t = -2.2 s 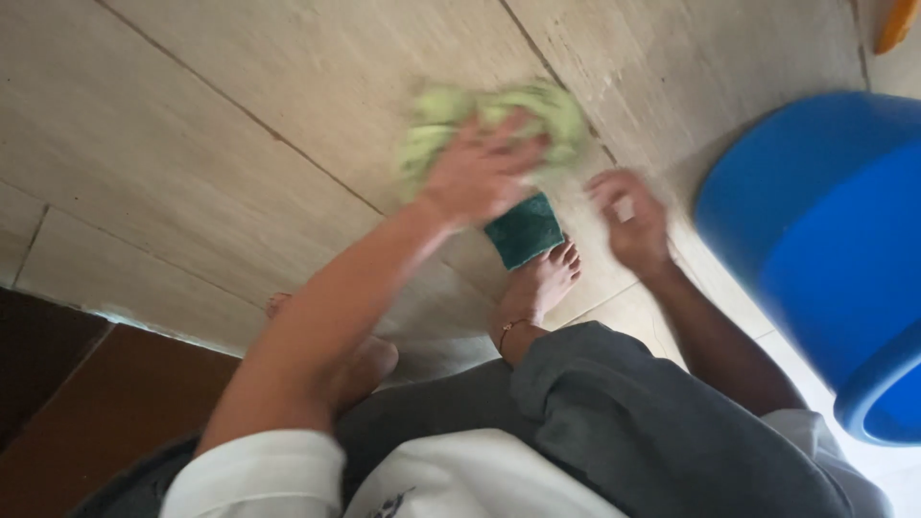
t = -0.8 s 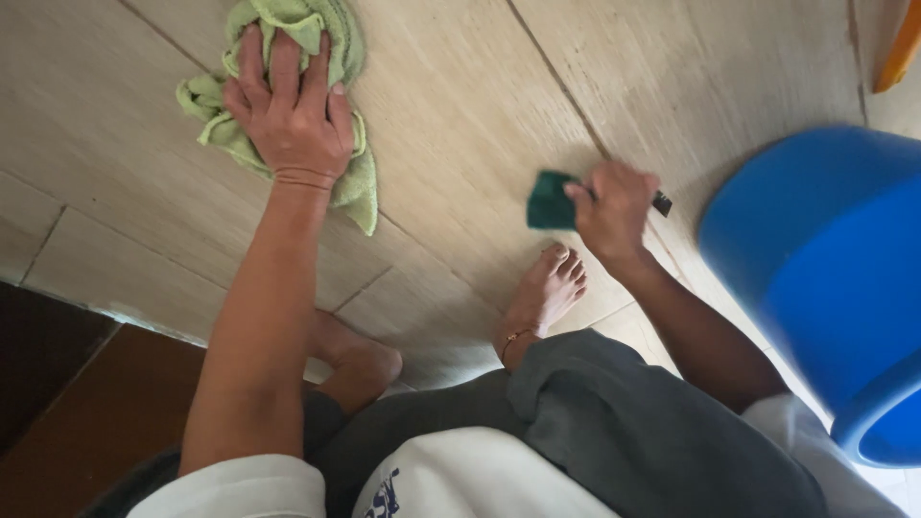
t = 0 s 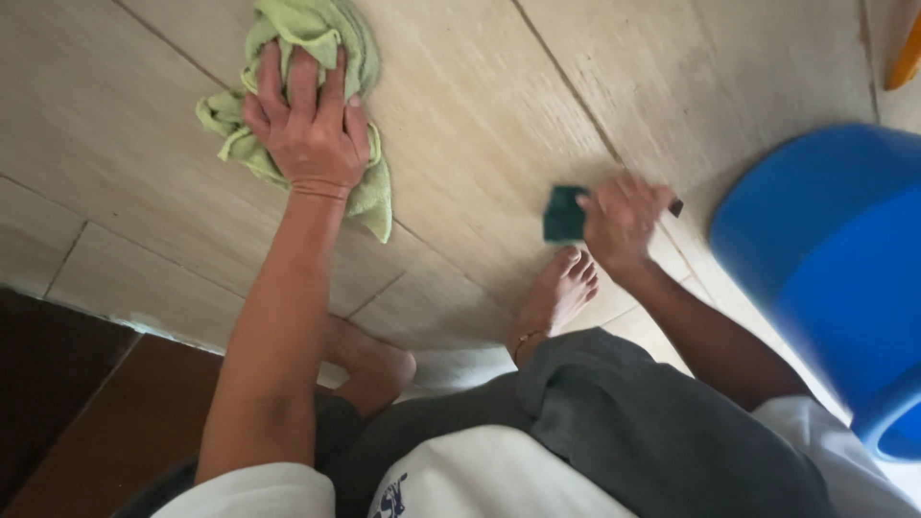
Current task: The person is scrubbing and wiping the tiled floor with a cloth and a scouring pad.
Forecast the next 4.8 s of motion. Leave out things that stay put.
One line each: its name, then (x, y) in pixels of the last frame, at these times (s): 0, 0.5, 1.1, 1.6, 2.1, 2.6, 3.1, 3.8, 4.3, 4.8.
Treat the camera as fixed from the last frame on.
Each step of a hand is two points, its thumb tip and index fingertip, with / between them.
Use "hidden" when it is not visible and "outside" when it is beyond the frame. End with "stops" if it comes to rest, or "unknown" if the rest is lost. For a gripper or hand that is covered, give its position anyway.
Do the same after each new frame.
light green cloth: (305, 104) (414, 125) (471, 179) (436, 226) (385, 139) (327, 40) (515, 21) (247, 93) stops
dark green scouring pad: (570, 214) (703, 88) (775, 38) (775, 38) (775, 38) (775, 38) (775, 38) (639, 110) (637, 94) (623, 42)
small black scraper blade: (675, 206) (675, 206) (675, 206) (675, 206) (681, 207) (687, 209) (635, 189) stops
left hand: (348, 101)/(337, 52) (462, 168)/(463, 129) (475, 249)/(508, 228) (477, 260)/(492, 241) unknown
right hand: (579, 200)/(595, 205) (716, 123)/(746, 119) (696, 234)/(716, 221) (541, 218)/(543, 199) (503, 185)/(511, 153) (676, 213)/(700, 206) (661, 193)/(686, 184) (623, 138)/(612, 109) (620, 126)/(603, 96) (606, 88)/(583, 58)

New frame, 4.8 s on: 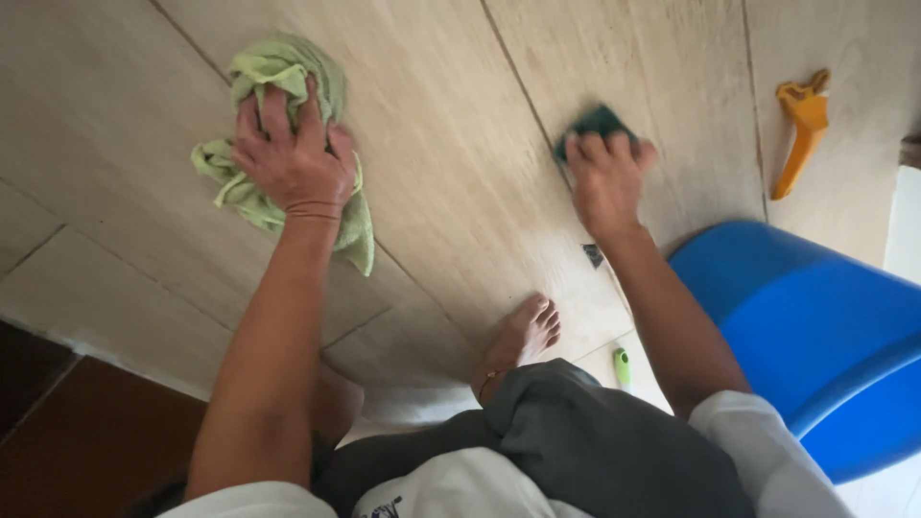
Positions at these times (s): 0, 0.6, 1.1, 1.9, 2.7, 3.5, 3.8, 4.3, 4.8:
light green cloth: (283, 137) (287, 134) (283, 130) (289, 123) (290, 119) (293, 126) (291, 122) stops
dark green scouring pad: (596, 138) (610, 170) (602, 169) (688, 165) stops
small black scraper blade: (593, 255) (593, 255) (593, 253) (593, 249) (590, 245) (591, 139) stops
left hand: (328, 130)/(310, 88) (326, 127)/(310, 81) (324, 123)/(307, 79) (321, 122)/(308, 76) (323, 123)/(308, 75) (327, 122)/(310, 72) stops
right hand: (585, 171)/(570, 147) (594, 189)/(582, 166) (584, 188)/(574, 171) (591, 263)/(608, 254) (590, 256)/(604, 248) (598, 149)/(603, 136) (603, 141)/(603, 137) stops

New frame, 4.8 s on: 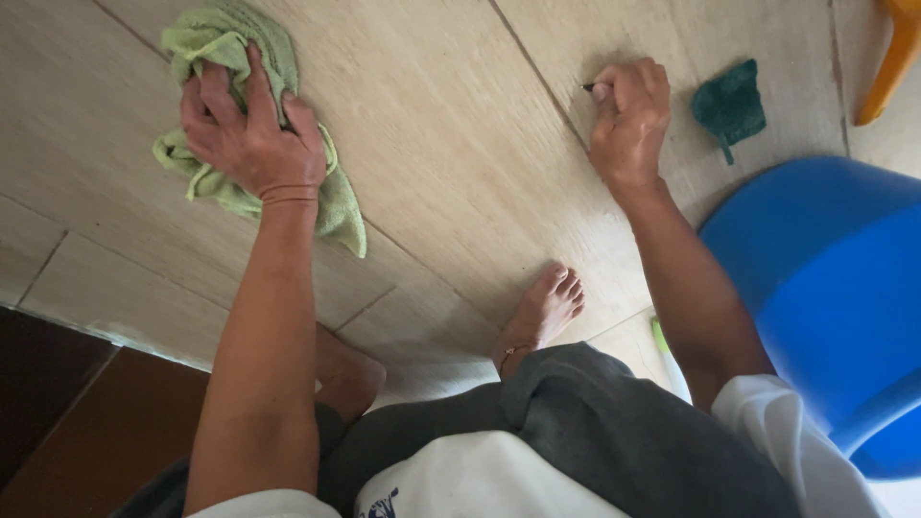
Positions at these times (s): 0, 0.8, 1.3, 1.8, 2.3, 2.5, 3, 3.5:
small black scraper blade: (590, 86) (592, 86) (592, 87) (592, 104) (588, 99) (594, 108) (578, 104) (582, 108)
right hand: (605, 86)/(602, 89) (613, 88)/(604, 88) (604, 89)/(603, 89) (601, 110)/(603, 111) (599, 104)/(602, 108) (603, 108)/(604, 111) (586, 109)/(588, 109) (588, 114)/(589, 119)

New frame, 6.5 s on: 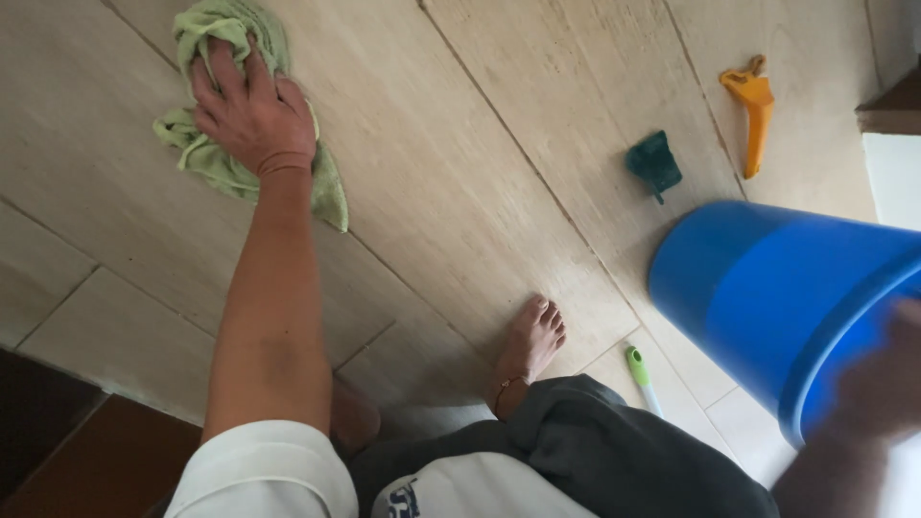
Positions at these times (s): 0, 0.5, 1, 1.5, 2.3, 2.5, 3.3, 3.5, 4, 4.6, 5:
light green cloth: (237, 104) (233, 112) (232, 112) (237, 95) (283, 97) (283, 97) (284, 87) (275, 83) (265, 80) stops
small black scraper blade: hidden (559, 154) (551, 147) (583, 166) (612, 174) (594, 176) (626, 201) (633, 207) (625, 192) stops
left hand: (267, 84)/(247, 44) (260, 92)/(240, 52) (258, 88)/(235, 44) (295, 69)/(242, 22) (504, 115)/(505, 129) (461, 92)/(472, 111) (269, 81)/(197, 49) (286, 107)/(224, 72) stops
right hand: (858, 307)/(861, 294) (564, 158)/(568, 152) (565, 151)/(560, 149) (588, 156)/(590, 151) (616, 174)/(622, 168) (599, 179)/(602, 174) (644, 206)/(647, 202) (643, 207)/(646, 207) (632, 196)/(633, 192) stops

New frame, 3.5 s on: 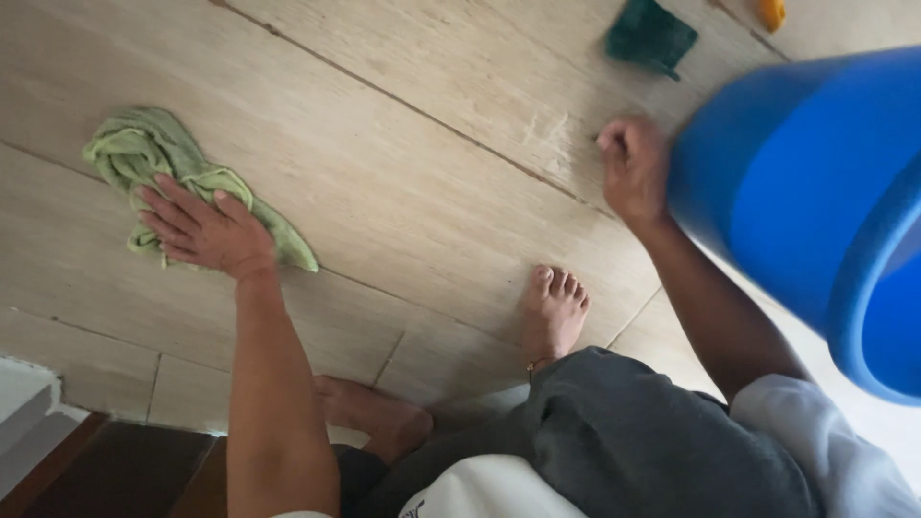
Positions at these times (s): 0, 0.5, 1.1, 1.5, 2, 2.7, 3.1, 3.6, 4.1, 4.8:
small black scraper blade: (597, 141) (582, 127) (585, 122) (586, 122) (585, 124) (584, 123) (585, 123) (583, 121) stops
right hand: (609, 136)/(612, 135) (593, 128)/(591, 124) (593, 124)/(592, 121) (597, 124)/(594, 121) (595, 124)/(594, 121) (595, 124)/(591, 123) (597, 124)/(593, 121) stops

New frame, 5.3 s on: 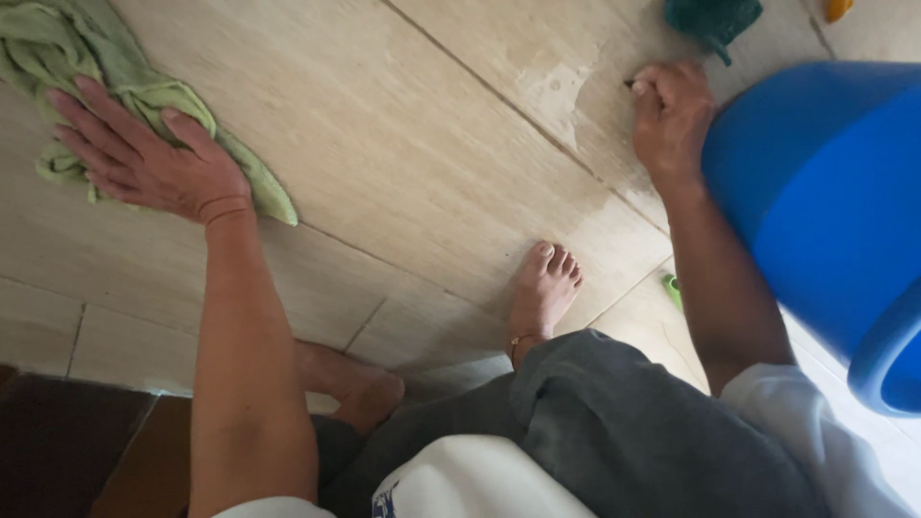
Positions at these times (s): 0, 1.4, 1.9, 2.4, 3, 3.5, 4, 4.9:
light green cloth: (95, 92) (104, 91) (136, 40) outside (100, 119) (540, 143) (558, 112) hidden
small black scraper blade: (629, 83) (632, 96) (658, 90) (626, 128) (612, 135) (841, 58) (900, 51) (706, 191)
left hand: (167, 113)/(85, 87) (172, 113)/(92, 88) (204, 82)/(138, 60) (569, 307)/(564, 286) (113, 146)/(63, 127) (556, 178)/(546, 150) (561, 160)/(588, 134) unknown
right hand: (639, 90)/(637, 86) (640, 100)/(641, 97) (664, 103)/(665, 100) (634, 127)/(639, 132) (629, 137)/(634, 141) (844, 71)/(831, 87) (911, 66)/(890, 80) (716, 187)/(718, 195)

